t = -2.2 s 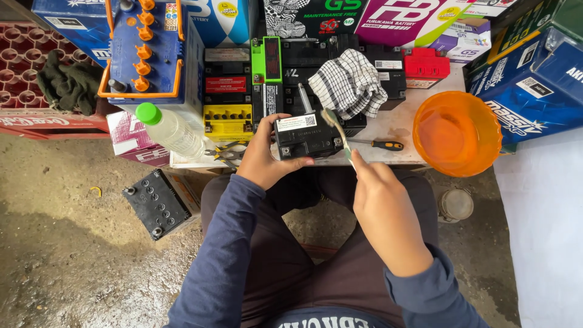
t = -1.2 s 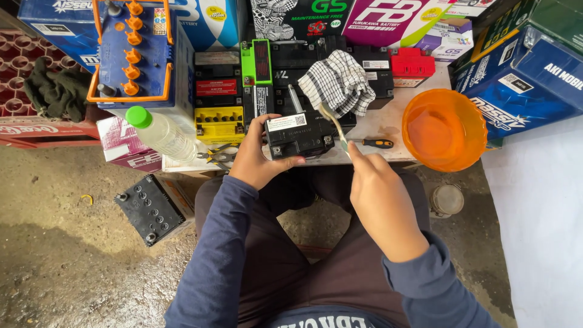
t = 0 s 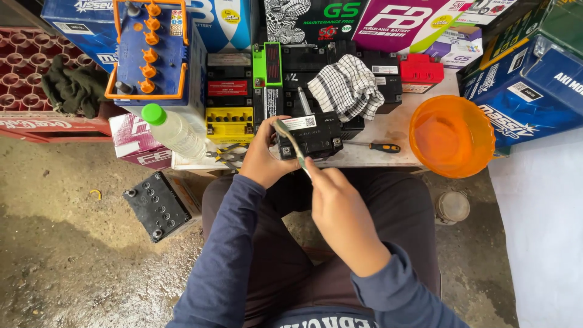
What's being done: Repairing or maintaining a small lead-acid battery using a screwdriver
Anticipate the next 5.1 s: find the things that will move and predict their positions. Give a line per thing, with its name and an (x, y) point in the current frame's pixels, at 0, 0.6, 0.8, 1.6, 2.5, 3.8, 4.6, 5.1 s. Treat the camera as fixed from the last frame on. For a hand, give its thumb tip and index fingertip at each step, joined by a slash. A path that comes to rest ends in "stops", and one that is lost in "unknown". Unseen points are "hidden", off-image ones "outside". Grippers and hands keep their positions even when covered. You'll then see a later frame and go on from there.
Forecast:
green and white toothbrush: (297, 149) (308, 149) (310, 144) (322, 162) (322, 179) (326, 178) (314, 190) (308, 180)
right hand: (317, 183)/(307, 157) (326, 180)/(317, 155) (328, 185)/(320, 157) (339, 205)/(333, 174) (342, 216)/(337, 189) (342, 215)/(336, 191) (332, 223)/(322, 202) (340, 209)/(328, 189)

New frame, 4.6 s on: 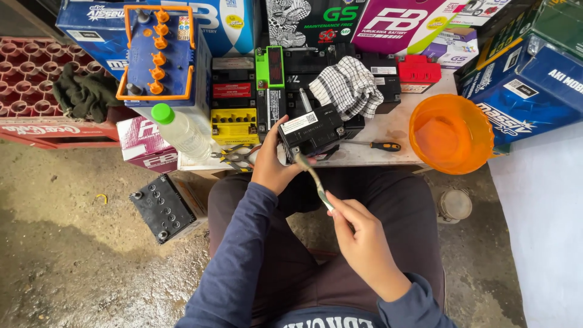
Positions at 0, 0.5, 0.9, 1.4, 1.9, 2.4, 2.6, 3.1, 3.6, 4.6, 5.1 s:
green and white toothbrush: (317, 181) (311, 172) (313, 175) (308, 173) (327, 170) (366, 158) (348, 153) (351, 141) (346, 140) (347, 143) (345, 157)
right hand: (336, 214)/(325, 192) (343, 200)/(330, 180) (346, 206)/(333, 185) (336, 206)/(326, 181) (351, 200)/(342, 177) (376, 188)/(374, 170) (358, 182)/(354, 165) (356, 172)/(354, 155) (348, 172)/(342, 155) (353, 176)/(348, 159) (345, 188)/(340, 172)

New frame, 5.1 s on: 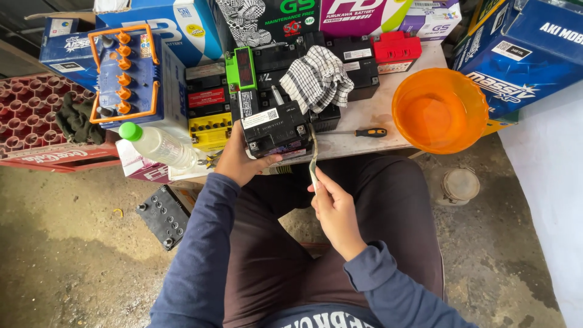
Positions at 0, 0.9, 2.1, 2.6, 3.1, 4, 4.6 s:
green and white toothbrush: (315, 153) (309, 167) (317, 155) (300, 156) (274, 173) (306, 153) (312, 147)
left hand: (281, 159)/(256, 123) (282, 156)/(252, 109) (267, 131)/(246, 108) stops
right hand: (318, 184)/(313, 168) (320, 190)/(318, 175) (323, 179)/(321, 162) (311, 178)/(308, 163) (295, 191)/(285, 177) (317, 176)/(312, 162) (322, 170)/(318, 154)

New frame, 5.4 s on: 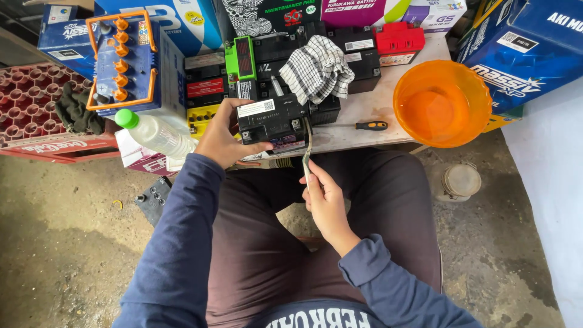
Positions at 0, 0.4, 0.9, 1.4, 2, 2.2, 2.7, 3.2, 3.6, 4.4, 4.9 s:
green and white toothbrush: (309, 148) (305, 141) (293, 138) (310, 139) (265, 144) (286, 158) (287, 161) (258, 155) (255, 152) (216, 166) (244, 155)
left hand: (272, 149)/(251, 103) (270, 150)/(249, 104) (270, 151)/(249, 106) (271, 152)/(248, 108) (271, 153)/(250, 104) (272, 153)/(251, 104) (271, 150)/(244, 93) (276, 152)/(247, 110) (277, 153)/(248, 112) (229, 177)/(234, 158) (248, 164)/(259, 159)
right hand: (312, 176)/(308, 161) (309, 172)/(305, 156) (306, 171)/(301, 151) (324, 170)/(318, 151) (289, 175)/(279, 153) (310, 189)/(299, 167) (310, 191)/(299, 169) (289, 182)/(276, 161) (284, 183)/(272, 162) (249, 213)/(253, 172) (282, 140)/(267, 88)

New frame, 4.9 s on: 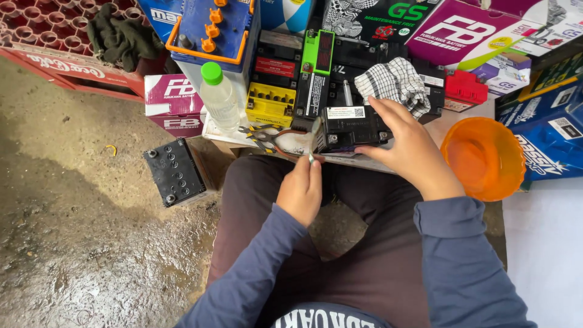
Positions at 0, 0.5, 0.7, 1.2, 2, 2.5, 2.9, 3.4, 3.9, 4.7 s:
green and white toothbrush: (312, 151) (313, 147) (313, 143) (316, 136) (315, 147) (317, 147) (331, 178) (332, 161) (291, 166) (318, 164)
left hand: (317, 162)/(322, 160) (313, 155)/(324, 168) (311, 152)/(324, 165) (317, 147)/(333, 163) (316, 157)/(329, 173) (319, 155)/(326, 170) (331, 189)/(334, 192) (330, 173)/(326, 169) (294, 176)/(301, 175) (320, 177)/(327, 183)

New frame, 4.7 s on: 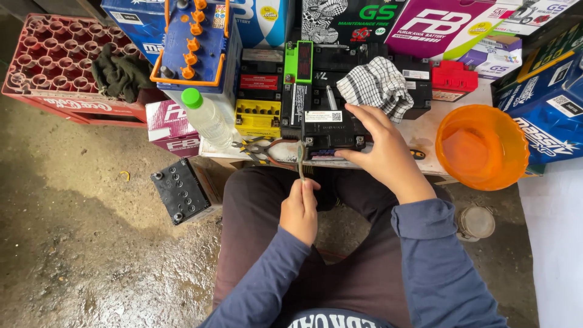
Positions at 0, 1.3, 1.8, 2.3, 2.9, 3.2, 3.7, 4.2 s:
green and white toothbrush: (302, 170) (298, 154) (305, 159) (308, 164) (259, 105) (266, 86) (276, 89) (276, 89)
left hand: (306, 183)/(315, 188) (302, 165)/(314, 178) (309, 169)/(325, 180) (316, 175)/(331, 184) (263, 129)/(255, 111) (262, 103)/(258, 84) (280, 118)/(286, 99) (335, 151)/(320, 107)
right hand: (340, 155)/(345, 104) (341, 153)/(345, 105) (346, 157)/(349, 110) (344, 156)/(349, 109) (342, 156)/(350, 107) (341, 158)/(349, 105) (349, 165)/(394, 111) (407, 170)/(420, 150)

